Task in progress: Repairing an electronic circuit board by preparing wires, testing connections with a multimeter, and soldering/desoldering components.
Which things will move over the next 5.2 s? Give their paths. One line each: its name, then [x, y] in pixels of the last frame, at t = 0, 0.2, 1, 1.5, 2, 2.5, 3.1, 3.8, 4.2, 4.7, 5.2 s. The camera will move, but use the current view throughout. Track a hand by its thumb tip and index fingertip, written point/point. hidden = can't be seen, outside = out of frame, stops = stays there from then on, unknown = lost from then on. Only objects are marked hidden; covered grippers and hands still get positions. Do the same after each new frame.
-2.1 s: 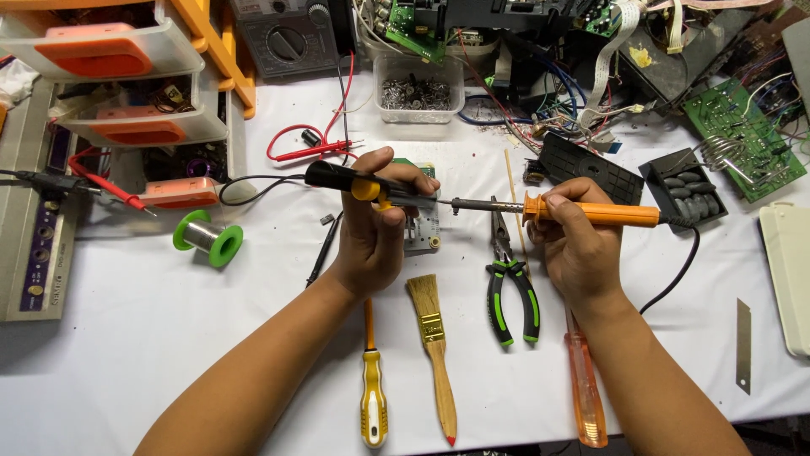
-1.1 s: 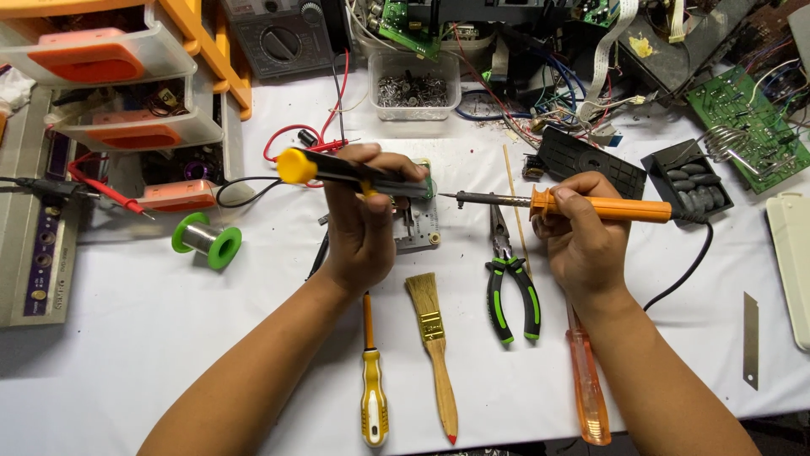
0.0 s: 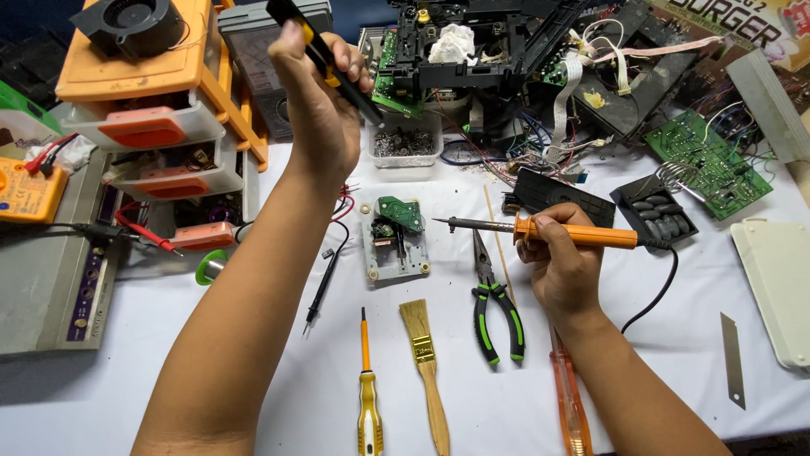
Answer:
black and yellow desoldering pump: [332, 68] [332, 69] [307, 80] [271, 132] [292, 158] stops
orange-handled soldering iron: [539, 231] [538, 230] [545, 222] [524, 179] [489, 208] [484, 212] [483, 214] [479, 215] stops
left hand: [285, 33]/[339, 62] [314, 48]/[338, 66] [315, 78]/[328, 74] [276, 144]/[287, 107] [298, 174]/[314, 147] [297, 178]/[314, 150] [295, 178]/[312, 152] [305, 174]/[317, 150] stops
right hand: [542, 218]/[540, 225] [542, 218]/[539, 224] [550, 213]/[549, 216] [526, 167]/[525, 175] [491, 195]/[489, 199] [487, 201]/[486, 203] [487, 203]/[485, 205] [481, 206]/[481, 207] stops

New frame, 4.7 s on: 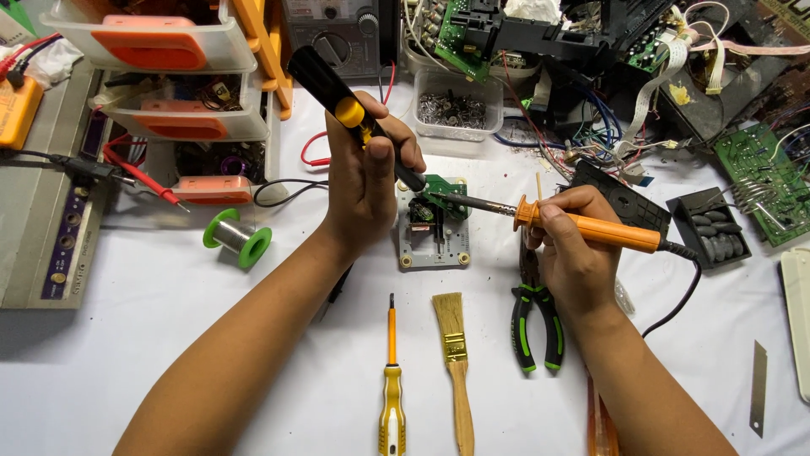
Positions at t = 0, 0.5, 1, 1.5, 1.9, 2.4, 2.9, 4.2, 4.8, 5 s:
black and yellow desoldering pump: [362, 123] [363, 123] [363, 124] [364, 125] [362, 126] [371, 139] [376, 145] [383, 94] [451, 1] [442, 10]
orange-handled soldering iron: [543, 217] [542, 217] [542, 216] [541, 216] [541, 216] [545, 215] [544, 215] [572, 209] [585, 208] [586, 206]
left hand: [378, 148]/[386, 118] [378, 149]/[386, 119] [379, 148]/[386, 119] [378, 149]/[386, 119] [378, 148]/[386, 118] [388, 163]/[393, 133] [394, 170]/[398, 137] [397, 107]/[386, 51] outside outside
right hand: [549, 207]/[545, 206] [548, 206]/[545, 205] [550, 206]/[545, 206] [550, 205]/[544, 205] [551, 206]/[546, 204] [552, 205]/[546, 206] [554, 205]/[550, 207] [583, 198]/[575, 200] [594, 197]/[589, 206] [595, 195]/[589, 205]

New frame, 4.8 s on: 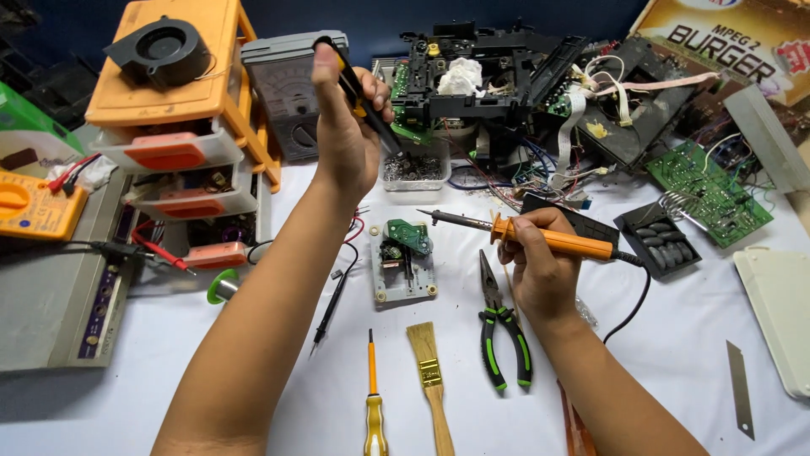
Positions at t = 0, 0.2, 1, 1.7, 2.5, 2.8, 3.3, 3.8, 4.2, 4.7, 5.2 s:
black and yellow desoldering pump: [359, 99] [364, 102] [326, 111] [271, 136] [229, 140] [181, 130] [243, 166] [300, 191] [298, 192] [303, 191] [310, 192]
orange-handled soldering iron: [516, 232] [517, 231] [526, 222] [426, 150] [414, 136] [426, 124] [514, 183] [502, 222] [489, 232] [483, 232] [480, 232]
left hand: [320, 57]/[367, 93] [348, 77]/[364, 84] [291, 88]/[318, 88] [217, 120]/[235, 106] [173, 125]/[191, 116] [117, 133]/[159, 105] [244, 185]/[264, 152] [306, 208]/[312, 168] [304, 209]/[317, 179] [312, 207]/[322, 183] [320, 206]/[328, 184]
right hand: [521, 222]/[519, 230] [521, 221]/[519, 229] [535, 213]/[532, 217] [401, 191]/[401, 164] [400, 164]/[388, 153] [418, 150]/[406, 139] [511, 200]/[523, 176] [510, 212]/[502, 209] [498, 228]/[493, 220] [488, 228]/[484, 220] [487, 227]/[482, 221]

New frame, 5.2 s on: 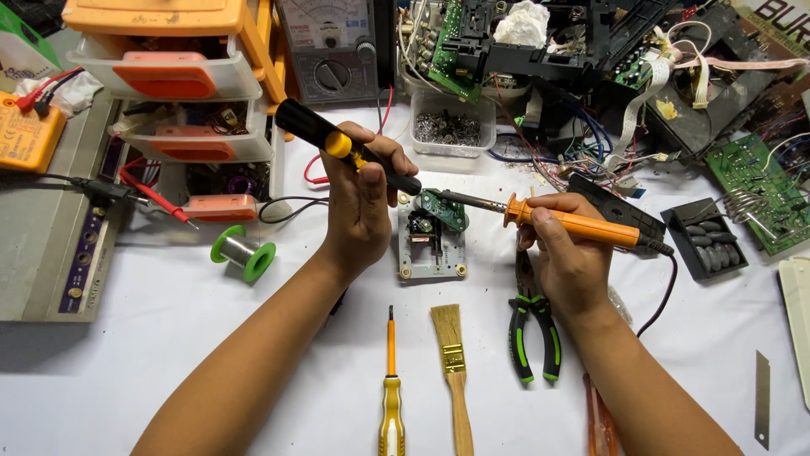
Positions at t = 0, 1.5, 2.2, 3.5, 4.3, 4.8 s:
black and yellow desoldering pump: [353, 148] [354, 150] [346, 153] [372, 174] [404, 67] [441, 37]
orange-handled soldering iron: [530, 214] [532, 215] [531, 216] [528, 217] [567, 207] [579, 204]
left hand: [366, 167]/[374, 140] [366, 169]/[373, 141] [365, 171]/[358, 127] [395, 192]/[390, 159] [385, 46]/[415, 75] [443, 9]/[443, 5]
right hand: [541, 210]/[532, 201] [543, 212]/[534, 203] [542, 213]/[534, 204] [538, 213]/[530, 203] [579, 203]/[570, 198] [592, 199]/[580, 195]

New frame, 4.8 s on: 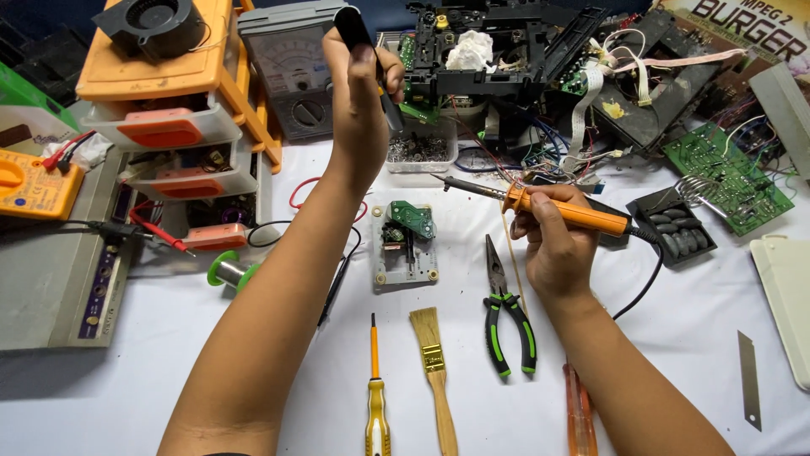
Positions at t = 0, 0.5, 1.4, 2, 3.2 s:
black and yellow desoldering pump: [372, 73] [362, 78] [251, 143] [249, 143] [172, 146]
orange-handled soldering iron: [529, 203] [531, 201] [410, 134] [395, 127] [415, 101]
left hand: [366, 52]/[373, 47] [349, 63]/[359, 47] [188, 134]/[220, 119] [189, 136]/[222, 119] [109, 149]/[135, 135]
right hand: [538, 197]/[530, 194] [540, 197]/[532, 193] [381, 187]/[392, 164] [381, 167]/[378, 158] [416, 127]/[400, 117]

